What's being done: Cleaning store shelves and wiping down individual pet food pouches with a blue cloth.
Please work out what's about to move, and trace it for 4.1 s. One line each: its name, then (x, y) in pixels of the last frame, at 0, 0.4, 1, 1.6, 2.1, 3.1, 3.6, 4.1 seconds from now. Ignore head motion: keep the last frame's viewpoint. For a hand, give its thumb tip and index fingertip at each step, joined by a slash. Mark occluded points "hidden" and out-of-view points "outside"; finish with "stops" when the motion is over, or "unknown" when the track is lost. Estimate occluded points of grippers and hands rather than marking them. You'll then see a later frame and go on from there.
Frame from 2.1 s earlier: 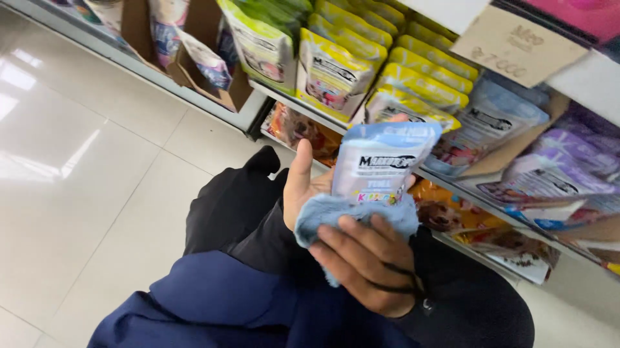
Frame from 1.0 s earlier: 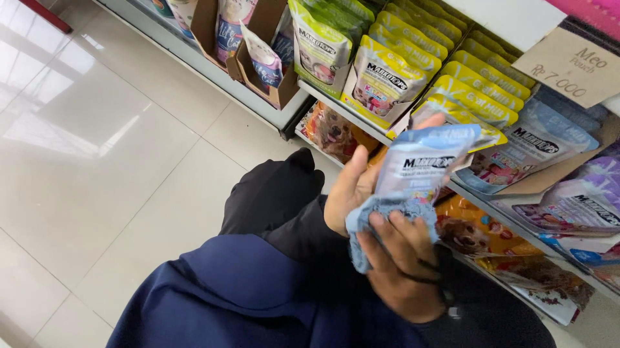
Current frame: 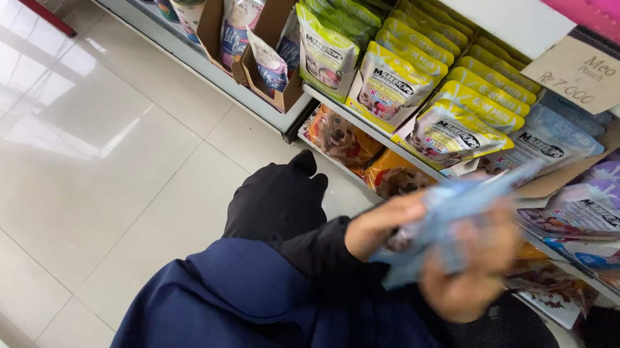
blue cloth: (446, 220) (448, 195) (457, 190) (464, 218) (423, 281) (455, 203) (440, 212) (345, 224)
light blue pet food pouch: (421, 217) (405, 202) (403, 212) (412, 229) (428, 193) (409, 226) (391, 240) (394, 168)
left hand: (419, 208)/(460, 196) (382, 179)/(437, 166) (378, 197)/(422, 181) (406, 248)/(456, 196) (419, 191)/(418, 135) (397, 177)/(447, 192) (383, 180)/(450, 196) (336, 137)/(414, 130)
right hand: (441, 239)/(456, 220) (425, 223)/(441, 192) (429, 211)/(450, 177) (444, 240)/(485, 214) (466, 229)/(469, 186) (445, 216)/(463, 183) (422, 232)/(426, 206) (349, 255)/(333, 242)

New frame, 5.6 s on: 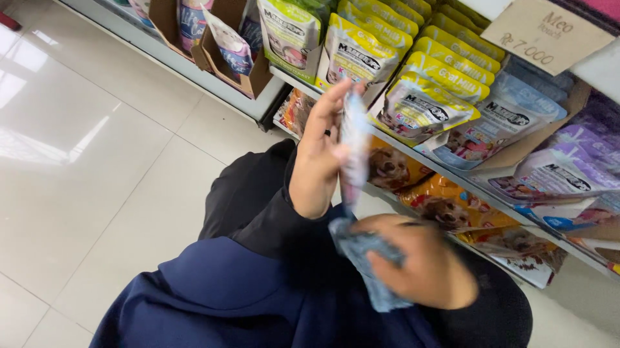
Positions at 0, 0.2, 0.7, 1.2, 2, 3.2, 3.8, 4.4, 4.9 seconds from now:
blue cloth: (370, 261) (423, 255) (505, 237) (524, 196) (496, 201) (459, 227) (459, 189) (434, 174) (437, 155)
light blue pet food pouch: (354, 150) (400, 161) (535, 179) (545, 136) (510, 138) (490, 154) stops
yellow pet food pouches: (423, 109) (423, 109) (423, 109) (423, 109) (423, 109) (423, 109) (423, 109) (423, 109) (412, 103)
left hand: (333, 142)/(342, 82) (378, 176)/(380, 127) (412, 215)/(448, 192) (428, 220)/(454, 183) (430, 222)/(441, 189) (439, 205)/(453, 170) (406, 179)/(411, 158) (390, 151)/(379, 109) (386, 139)/(371, 94)
right hand: (374, 255)/(365, 224) (413, 231)/(426, 178) (560, 195)/(554, 181) (619, 175)/(596, 167) (539, 177)/(594, 138) (458, 190)/(535, 124) (470, 161)/(503, 110) (442, 125)/(484, 81) (470, 108)/(478, 104)

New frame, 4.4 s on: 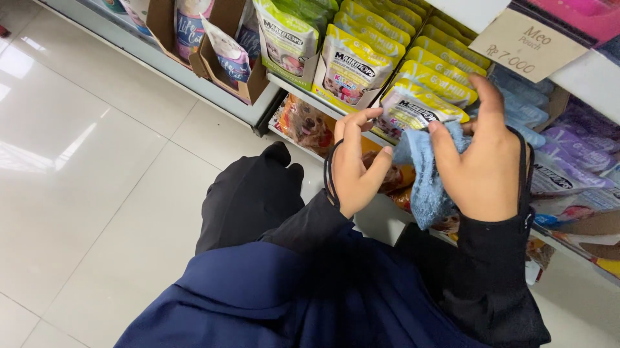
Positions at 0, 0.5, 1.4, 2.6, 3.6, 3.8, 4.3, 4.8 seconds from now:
blue cloth: (429, 172) (432, 154) (476, 241) hidden (564, 272) (475, 218) (416, 165) (457, 212)
yellow pet food pouches: (417, 112) (412, 102) (453, 167) hidden (609, 163) stops
yellow pet food pouches: (436, 82) (436, 82) (436, 82) (436, 82) (436, 82) (436, 82) (413, 95) (454, 143)
left hand: (387, 151)/(375, 110) (383, 139)/(368, 96) (417, 218)/(436, 166) (414, 182)/(422, 165) (412, 180)/(418, 160) (412, 173)/(417, 148) (392, 152)/(386, 118) (410, 156)/(373, 115)
right hand: (437, 125)/(475, 83) (462, 108)/(470, 104) (497, 195)/(524, 152) unknown

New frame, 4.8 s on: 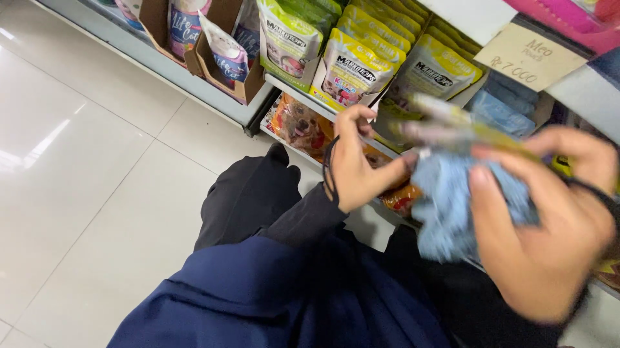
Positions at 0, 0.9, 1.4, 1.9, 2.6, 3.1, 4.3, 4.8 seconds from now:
blue cloth: (457, 205) (490, 252) (473, 247) (469, 244) (436, 168) (435, 183) (530, 274) (525, 273)
yellow pet food pouches: (465, 133) (363, 45) (371, 40) (380, 34) stops
yellow pet food pouches: (431, 77) (431, 77) (431, 77) (431, 77) (427, 80) (423, 115) (473, 165) (520, 127)
left hand: (408, 152)/(372, 111) (336, 35)/(333, 2) unknown
right hand: (482, 175)/(492, 158) (511, 233)/(526, 184) (474, 228)/(490, 187) (474, 216)/(488, 174) (430, 112)/(477, 44) (448, 129)/(453, 122) (584, 241)/(578, 205) (575, 235)/(559, 203)

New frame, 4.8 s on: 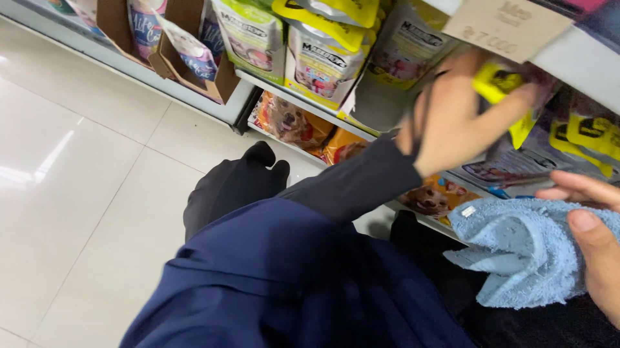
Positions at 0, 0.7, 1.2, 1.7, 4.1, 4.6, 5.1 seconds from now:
blue cloth: (523, 251) (476, 206) (474, 200) (477, 207) hidden hidden hidden
yellow pet food pouches: (509, 97) (531, 95) (503, 85) stops
yellow pet food pouches: (412, 43) (412, 43) hidden hidden hidden hidden outside
left hand: (525, 96)/(499, 75) (556, 102)/(507, 52) (455, 35)/outside (443, 45)/(436, 14) (520, 218)/(557, 163) (511, 198)/(538, 144) (413, 83)/(439, 49)
right hand: (574, 209)/(559, 175) (486, 173)/(509, 141) (491, 176)/(512, 143) (494, 180)/(515, 150) unknown

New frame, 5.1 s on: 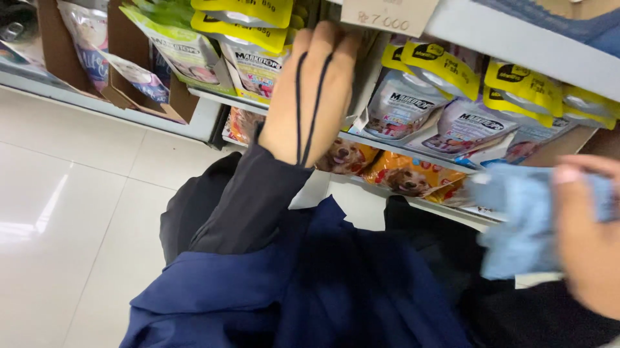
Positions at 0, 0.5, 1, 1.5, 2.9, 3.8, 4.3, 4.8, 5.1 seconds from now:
blue cloth: hidden (402, 211) (406, 214) (400, 215) (400, 214) (375, 271) (368, 325) (399, 302) (399, 302)
yellow pet food pouches: hidden hidden hidden hidden (346, 67) (351, 229) (363, 250) (394, 207) (389, 212)
left hand: (342, 73)/(355, 36) (336, 3)/outside (323, 7)/outside (348, 39)/(358, 17) (340, 99)/(365, 52) (306, 235)/(373, 210) (386, 234)/(411, 166) (394, 236)/(381, 171) (378, 227)/(393, 212)

